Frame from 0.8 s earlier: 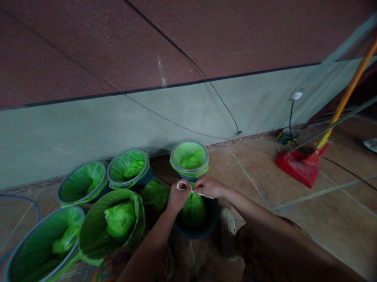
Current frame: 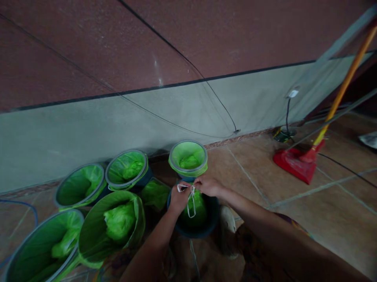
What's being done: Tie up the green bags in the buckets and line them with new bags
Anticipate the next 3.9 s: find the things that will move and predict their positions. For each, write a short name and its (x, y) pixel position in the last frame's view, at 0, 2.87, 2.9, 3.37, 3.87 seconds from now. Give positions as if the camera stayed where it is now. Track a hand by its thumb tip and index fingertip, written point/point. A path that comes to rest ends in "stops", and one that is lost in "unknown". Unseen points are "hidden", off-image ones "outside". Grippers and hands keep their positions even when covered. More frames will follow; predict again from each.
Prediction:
filled green bag with white drawstring: (193, 208) (188, 186) (185, 183) (155, 155) (155, 165)
right hand: (194, 187)/(193, 190) (194, 163)/(192, 169) unknown

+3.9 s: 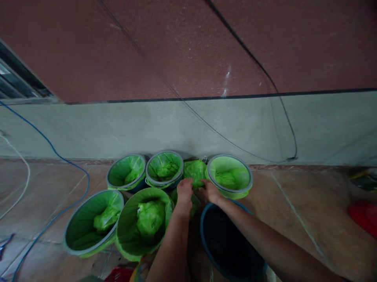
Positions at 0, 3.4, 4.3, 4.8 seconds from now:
right hand: (201, 189)/(200, 181) outside unknown

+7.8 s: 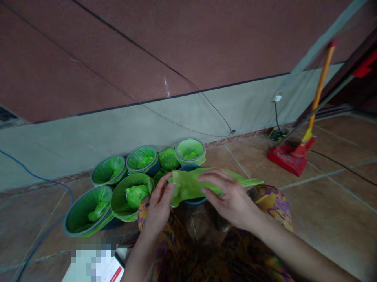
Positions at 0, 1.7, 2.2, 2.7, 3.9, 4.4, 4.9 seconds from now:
empty green bin liner: (197, 184) (250, 168) (229, 191) (216, 179) (179, 226) (165, 239) (160, 234)
left hand: (174, 184)/(172, 174) (172, 193)/(176, 186) (170, 209)/(174, 206) (163, 182)/(163, 171) (127, 216)/(138, 213) (129, 230)/(127, 224) (120, 234)/(116, 228)
right hand: (205, 188)/(196, 183) (325, 129)/(330, 130) (301, 151)/(303, 149) unknown

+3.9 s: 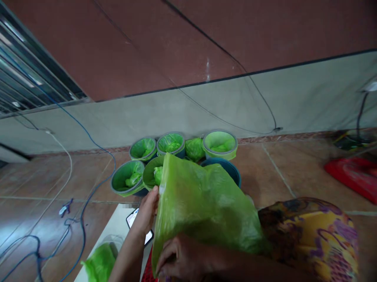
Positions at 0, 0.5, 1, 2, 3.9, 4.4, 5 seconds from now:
empty green bin liner: (203, 210) (188, 217) (184, 212) (200, 182) (190, 212) (204, 167) (218, 175)
left hand: (160, 187)/(166, 188) (160, 199)/(157, 195) (152, 200)/(149, 195) (146, 172)/(145, 169) (164, 214)/(168, 210) (195, 166)/(192, 158) (221, 174)/(216, 171)
right hand: (157, 281)/(152, 281) (216, 183)/(217, 176) (218, 186)/(217, 183) (263, 161)/(259, 160) (222, 211)/(217, 210) (227, 176)/(228, 172) (223, 175)/(223, 173)

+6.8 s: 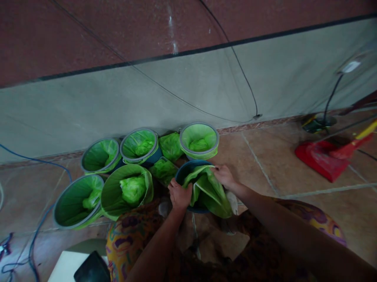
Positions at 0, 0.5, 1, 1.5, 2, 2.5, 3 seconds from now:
left hand: (188, 183)/(174, 179) (189, 188)/(186, 189) (172, 180)/(170, 174) (178, 179)/(180, 174) (182, 174)/(181, 170) (179, 166)/(181, 168) (179, 169)/(179, 173)

